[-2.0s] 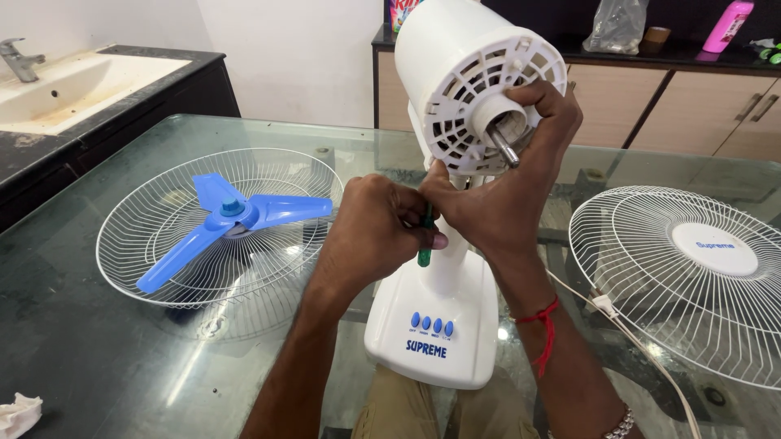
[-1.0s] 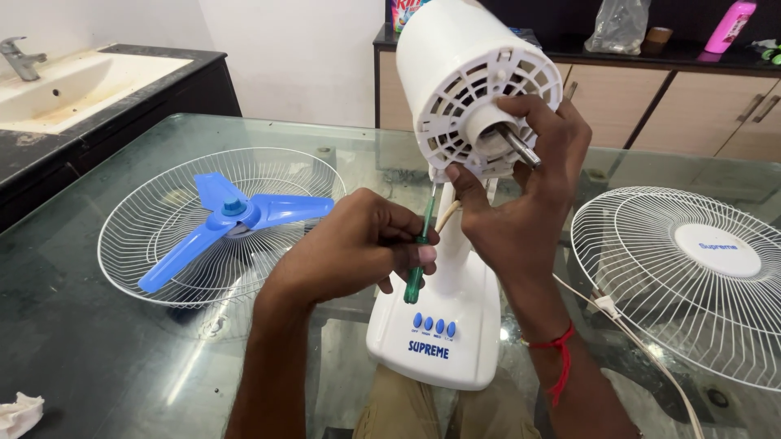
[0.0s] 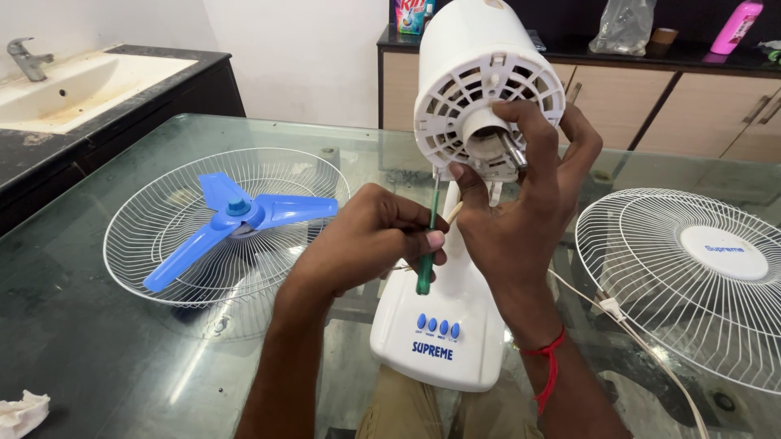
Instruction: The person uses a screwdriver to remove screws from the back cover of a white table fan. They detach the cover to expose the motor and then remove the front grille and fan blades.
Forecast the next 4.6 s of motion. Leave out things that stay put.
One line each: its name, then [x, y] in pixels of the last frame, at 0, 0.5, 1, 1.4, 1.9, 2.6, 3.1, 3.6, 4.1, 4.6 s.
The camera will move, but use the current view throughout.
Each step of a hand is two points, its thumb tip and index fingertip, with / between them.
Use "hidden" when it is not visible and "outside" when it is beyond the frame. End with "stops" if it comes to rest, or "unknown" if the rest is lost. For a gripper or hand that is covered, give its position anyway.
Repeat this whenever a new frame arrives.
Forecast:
white table fan body: [454, 232] [455, 233] [460, 232] [455, 233] [454, 248] [449, 251] [457, 220] [461, 209] stops
green screwdriver: [430, 237] [432, 235] [434, 229] [430, 230] [429, 238] [422, 241] [403, 216] [418, 191] [416, 185] [415, 178]
round white slotted motor cover: [487, 117] [490, 117] [495, 116] [494, 116] [493, 117] [488, 122] [509, 121] [516, 110] [518, 111] [528, 112]
left hand: [443, 241]/[445, 247] [439, 238]/[448, 236] [442, 239]/[448, 223] [437, 236]/[439, 224] [435, 237]/[433, 227] [418, 248]/[410, 252] [390, 236]/[404, 213] [377, 216]/[421, 178] [397, 197]/[420, 171] [411, 182]/[403, 160]
right hand: [455, 165]/[493, 119] [456, 165]/[498, 119] [465, 159]/[510, 117] [469, 178]/[512, 113] [449, 182]/[516, 115] [446, 176]/[510, 119] [466, 189]/[530, 107] [487, 183]/[530, 102] [485, 185]/[528, 107] [494, 184]/[528, 117]

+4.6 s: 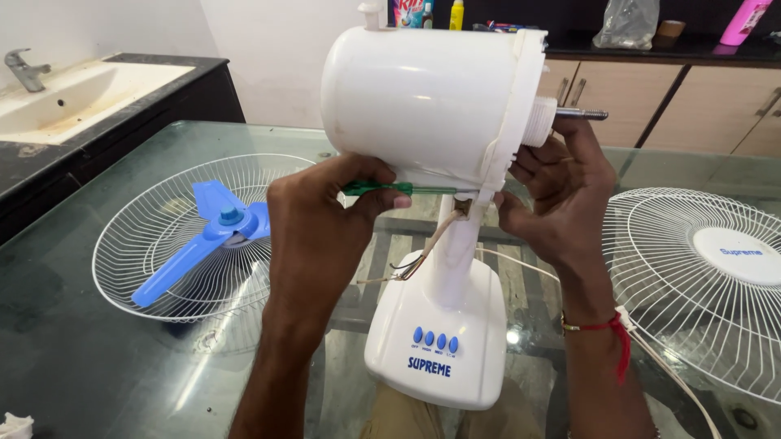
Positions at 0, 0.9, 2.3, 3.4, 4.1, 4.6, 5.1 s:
green screwdriver: [405, 189] [417, 194] [404, 195] [406, 221] [389, 163] [434, 229] [442, 234]
round white slotted motor cover: [525, 116] [524, 118] [505, 123] [500, 126] [496, 122] [520, 125] [529, 129]
left hand: [401, 193]/[392, 171] [400, 195]/[404, 201] [404, 195]/[401, 183] [398, 231]/[393, 233] [423, 153]/[416, 162] [473, 181]/[440, 152] [489, 184]/[454, 166]
right hand: [491, 193]/[524, 122] [495, 194]/[523, 129] [485, 192]/[513, 134] [479, 199]/[515, 130] [502, 175]/[512, 125] [525, 164]/[537, 124] [537, 175]/[548, 126]

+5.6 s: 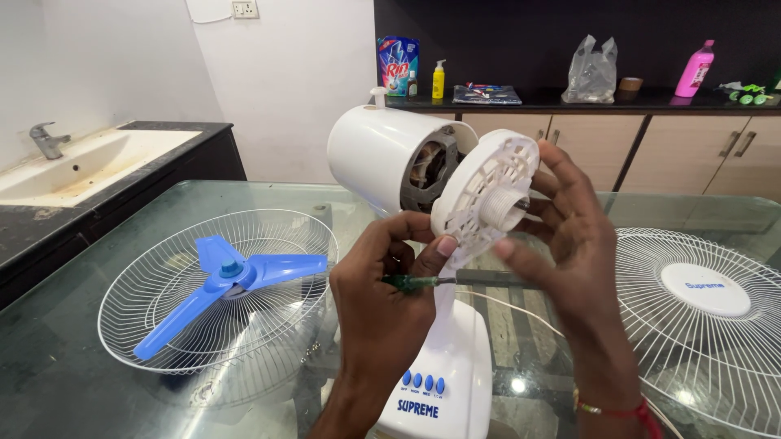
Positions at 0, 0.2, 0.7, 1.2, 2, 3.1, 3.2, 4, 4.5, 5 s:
green screwdriver: [419, 282] [419, 284] [396, 285] [371, 268] [337, 280] [347, 303] [350, 304] [355, 304] [356, 306] [348, 296]
round white slotted motor cover: [489, 198] [494, 199] [516, 201] [587, 228] [578, 250] [525, 270] [520, 270] [524, 270] [528, 262] [527, 262]
left hand: [452, 240]/[433, 229] [452, 244]/[434, 230] [450, 269]/[435, 227] [420, 260]/[402, 252] [365, 311]/[344, 300] [348, 312]/[352, 300] [354, 315]/[355, 303] [359, 314]/[357, 304] [361, 316]/[358, 306] [353, 309]/[352, 297]
right hand: [498, 248]/[539, 147] [448, 250]/[550, 148] [468, 236]/[562, 154] [554, 258]/[616, 177] [557, 261]/[610, 218] [501, 280]/[554, 254] [497, 280]/[549, 253] [516, 298]/[538, 281] [516, 286]/[538, 272] [531, 268]/[549, 254]

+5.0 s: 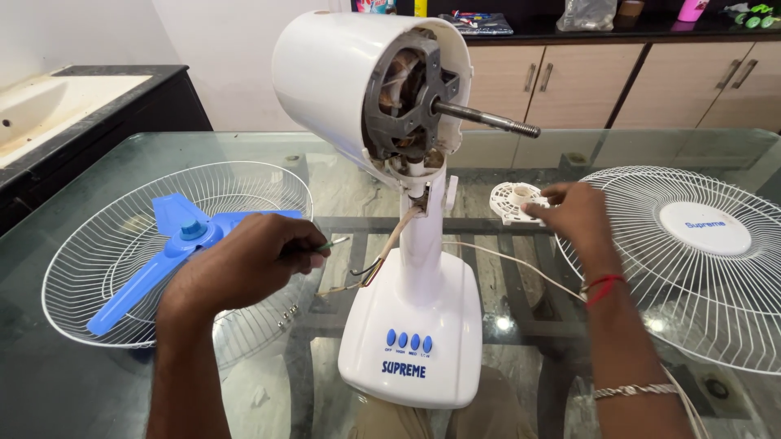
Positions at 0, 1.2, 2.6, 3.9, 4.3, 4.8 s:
white table fan body: [422, 207] [422, 207] [422, 209] [430, 189] [425, 183] [434, 189]
green screwdriver: [321, 246] [427, 255] [569, 310] hidden hidden hidden
round white slotted motor cover: [519, 201] [547, 203] stops
left hand: [327, 260]/[326, 248] [420, 254]/[414, 233] [420, 222]/[390, 198] [433, 176]/[311, 93] [431, 178]/[333, 85] [425, 180]/[356, 76]
right hand: [523, 207]/[541, 192] [445, 275]/[429, 237] [560, 305]/[569, 302] [449, 210]/[472, 113] [453, 222]/[479, 125] [462, 236]/[482, 139]

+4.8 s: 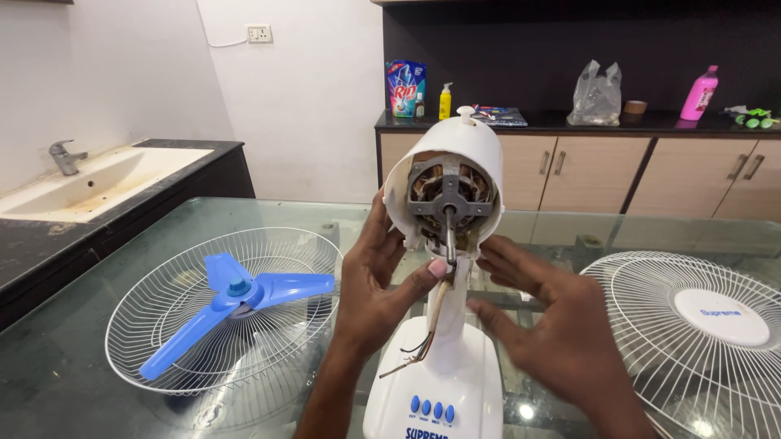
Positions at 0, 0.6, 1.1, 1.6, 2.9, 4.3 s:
left hand: [445, 269]/[394, 185] [479, 303]/[450, 247] [468, 290]/[443, 258] [448, 296]/[434, 262] [447, 314]/[436, 295] [450, 323]/[422, 269]
right hand: [474, 315]/[491, 235] [463, 284]/[465, 231] [469, 282]/[469, 254] [458, 284]/[467, 272] [454, 305]/[451, 262] [463, 305]/[460, 265]

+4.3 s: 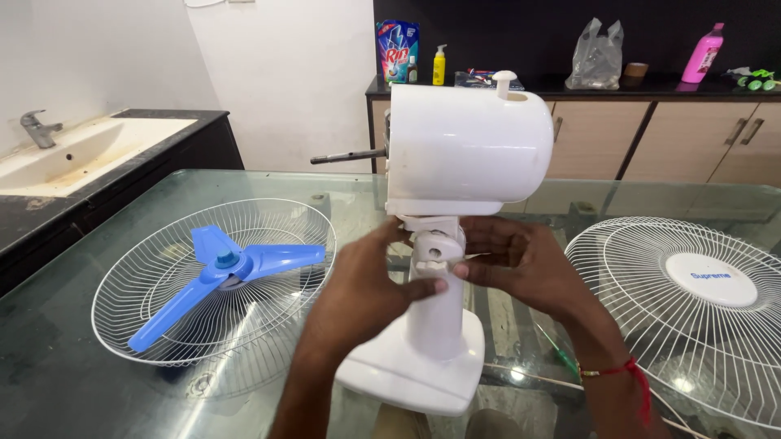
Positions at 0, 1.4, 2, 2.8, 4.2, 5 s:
white table fan body: [437, 246] [437, 256] [433, 264] stops
left hand: [444, 289]/[416, 235] [439, 294]/[437, 230] [425, 301]/[432, 225] [463, 264]/[419, 163] [484, 268]/[415, 152] [487, 274]/[419, 158]
right hand: [458, 270]/[455, 230] [424, 279]/[446, 252] [450, 275]/[460, 245] [569, 224]/[579, 184] [480, 108]/[510, 101] [472, 103]/[508, 117]

